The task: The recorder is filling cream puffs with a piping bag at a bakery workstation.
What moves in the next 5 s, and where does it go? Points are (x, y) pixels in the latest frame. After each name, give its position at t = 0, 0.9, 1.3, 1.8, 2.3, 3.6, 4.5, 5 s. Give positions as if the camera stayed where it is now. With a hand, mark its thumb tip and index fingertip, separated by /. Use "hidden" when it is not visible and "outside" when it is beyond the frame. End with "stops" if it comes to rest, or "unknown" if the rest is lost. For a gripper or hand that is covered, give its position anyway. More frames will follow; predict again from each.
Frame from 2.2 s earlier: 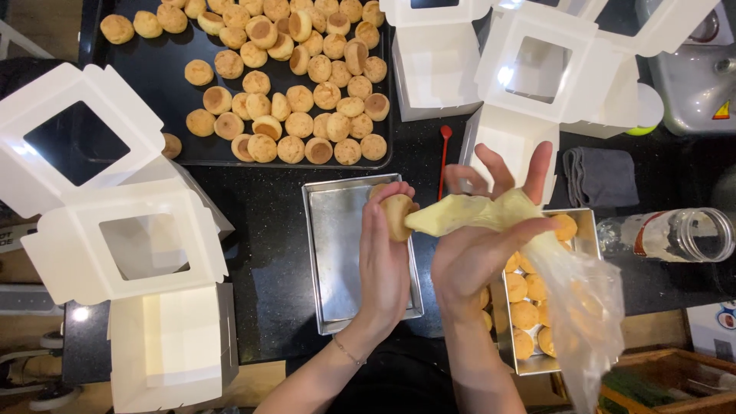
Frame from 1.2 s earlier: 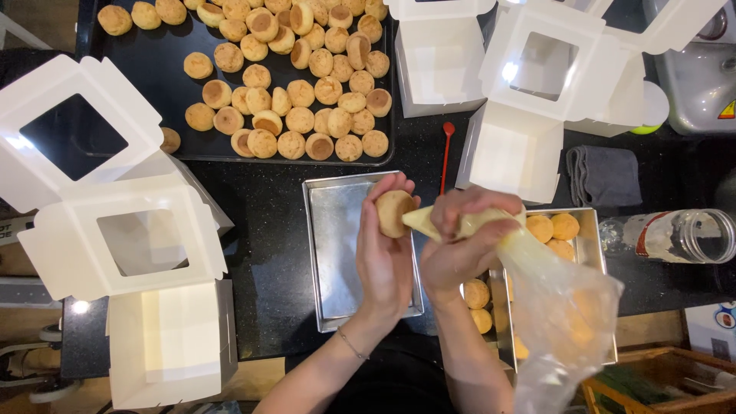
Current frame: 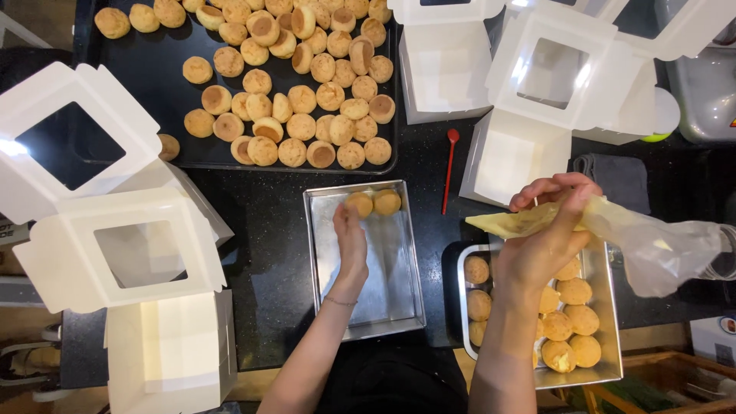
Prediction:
plastic piping bag of cream: (558, 217) outside outside outside (665, 266) (615, 277) (639, 251) outside
golden cream puff: (359, 205) (380, 202) stops
clear plastic jar: (715, 251) (715, 251) (661, 277) (666, 287) (666, 287) (672, 304) (703, 292) outside
left hand: (351, 208)/(340, 205) outside outside (701, 259)/(696, 249) (624, 215)/(626, 230) (631, 304)/(607, 271) (655, 294)/(641, 256) outside
right hand: (588, 189)/(557, 188) (671, 345)/(685, 320) (717, 291)/outside outside (732, 303)/(714, 286) outside outside outside

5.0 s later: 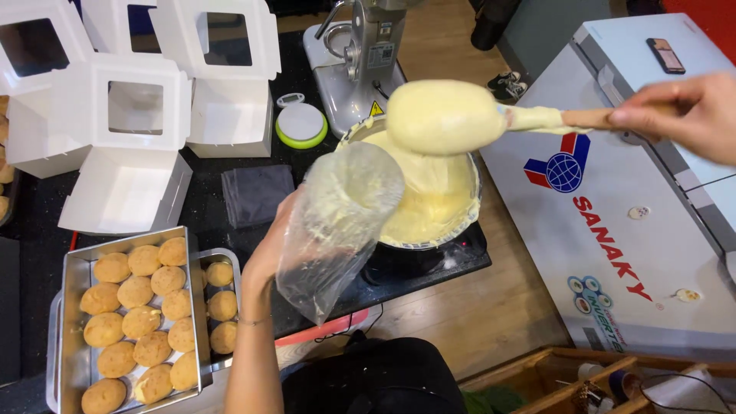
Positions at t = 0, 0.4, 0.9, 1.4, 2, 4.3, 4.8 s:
plastic piping bag of cream: (345, 213) (330, 229) (295, 202) (262, 204) (245, 250) (265, 223) (296, 241)
clear plastic jar: (333, 224) (322, 241) (292, 215) (260, 222) (251, 267) (269, 238) (296, 251)
blue spatula with wooden handle: (558, 120) (488, 110) (316, 163) (474, 143) (487, 184) hidden (406, 197)
left hand: (346, 251)/(330, 185) (341, 259)/(317, 188) (326, 236)/(279, 188) (300, 236)/(248, 206) (282, 286)/(255, 271) (309, 249)/(249, 216) (329, 255)/(264, 224)
right hand: (618, 119)/(619, 116) (554, 92)/(579, 59) (369, 160)/(394, 153) (582, 134)/(593, 119) (501, 187)/(520, 179) unknown

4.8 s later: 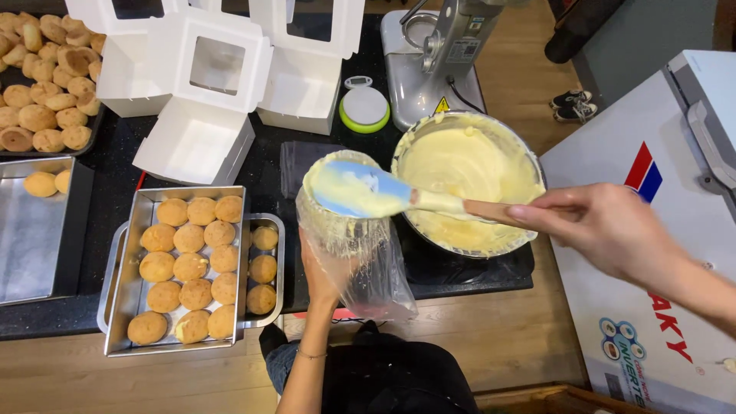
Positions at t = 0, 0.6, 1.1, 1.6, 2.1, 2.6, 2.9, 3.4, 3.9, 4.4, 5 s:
plastic piping bag of cream: (347, 230) (335, 231) (321, 235) (321, 235) (321, 235) (321, 235) (321, 235) (321, 235) (321, 235) (321, 235) (345, 241)
clear plastic jar: (343, 239) (338, 245) (326, 237) stops
blue spatula with wooden handle: (466, 208) (568, 204) stops
left hand: (372, 249)/(315, 207) (348, 251)/(306, 232) (292, 269)/(291, 252) (254, 251)/(276, 244) (255, 268)/(272, 256) (259, 270)/(276, 256) (260, 268)/(276, 256) (254, 243)/(278, 233) (257, 246)/(284, 239) (257, 247)/(282, 242) (285, 219)/(316, 226)
right hand: (512, 211)/(527, 216) (598, 212)/(624, 210) (524, 286)/(516, 285) (510, 276)/(508, 268) (506, 254)/(503, 237) (574, 265)/(530, 265) (527, 262)/(528, 226) (522, 313)/(509, 295) (341, 173)/(341, 163) (336, 178)/(350, 174) (390, 279)/(370, 275)

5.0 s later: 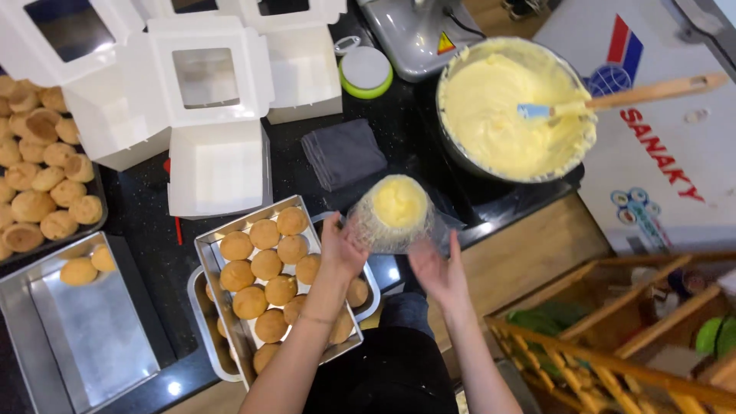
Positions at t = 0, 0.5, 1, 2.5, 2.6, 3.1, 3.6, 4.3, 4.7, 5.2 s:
plastic piping bag of cream: (397, 213) (394, 181) (424, 51) (616, 80) (633, 89) (603, 109) (620, 186) (622, 200) (486, 135) (227, 180)
clear plastic jar: (391, 224) (391, 224) (391, 224) (391, 224) (391, 224) (391, 224) (390, 192) (388, 164) stops
left hand: (336, 211)/(366, 208) (345, 147)/(367, 136) (270, 20)/outside (626, 63)/(646, 38) (643, 97)/(676, 47) (595, 142)/(619, 89) (437, 206)/(402, 132) (391, 177)/(347, 141) (208, 206)/(184, 191) (2, 221)/outside
right hand: (454, 234)/(433, 237) (474, 173)/(456, 156) outside (602, 57)/(587, 46) (617, 61)/(605, 60) (634, 76)/(607, 84) (689, 178)/(662, 174) (676, 188)/(659, 181) (519, 105)/(502, 109) (223, 146)/(208, 145)

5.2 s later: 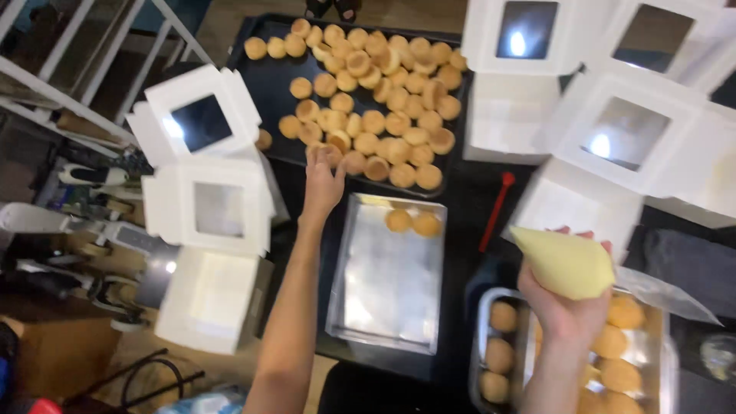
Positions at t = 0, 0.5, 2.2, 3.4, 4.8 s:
plastic piping bag of cream: (569, 265) (526, 236) hidden (487, 298) (456, 309)
golden cream puff: hidden hidden (341, 30) (379, 270) (379, 278)
left hand: (343, 159)/(328, 148) (303, 95)/(291, 92) (346, 39)/(341, 23) (359, 266)/(385, 260) (358, 275)/(387, 272)
right hand: (608, 245)/(595, 236) (564, 219)/(550, 212) unknown

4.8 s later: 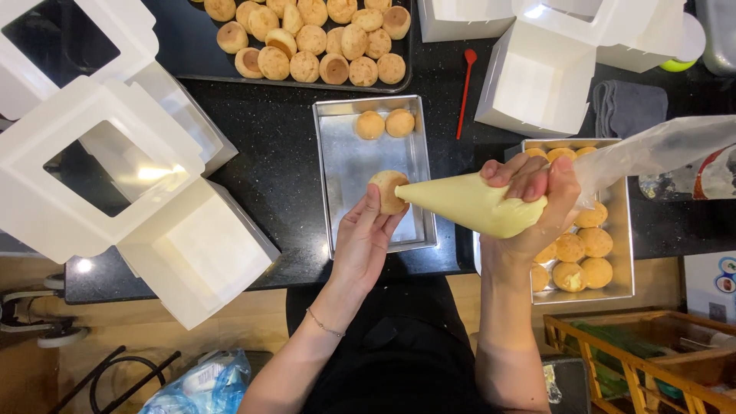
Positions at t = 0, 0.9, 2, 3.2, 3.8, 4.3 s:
plastic piping bag of cream: (489, 204) (482, 189) (453, 195) (445, 190) (554, 197) (713, 345)
golden cream puff: (389, 191) (394, 191) (384, 197) (376, 187) (360, 167) (678, 193)
left hand: (368, 190)/(393, 184) (379, 187)/(401, 180) (364, 179)/(390, 173) (356, 174)/(379, 160) (343, 161)/(368, 143) (658, 168)/(698, 182)
right hand: (569, 162)/(535, 201) (549, 135)/(519, 177) (505, 146)/(485, 177) (505, 167)/(474, 183) (655, 176)/(618, 188) outside

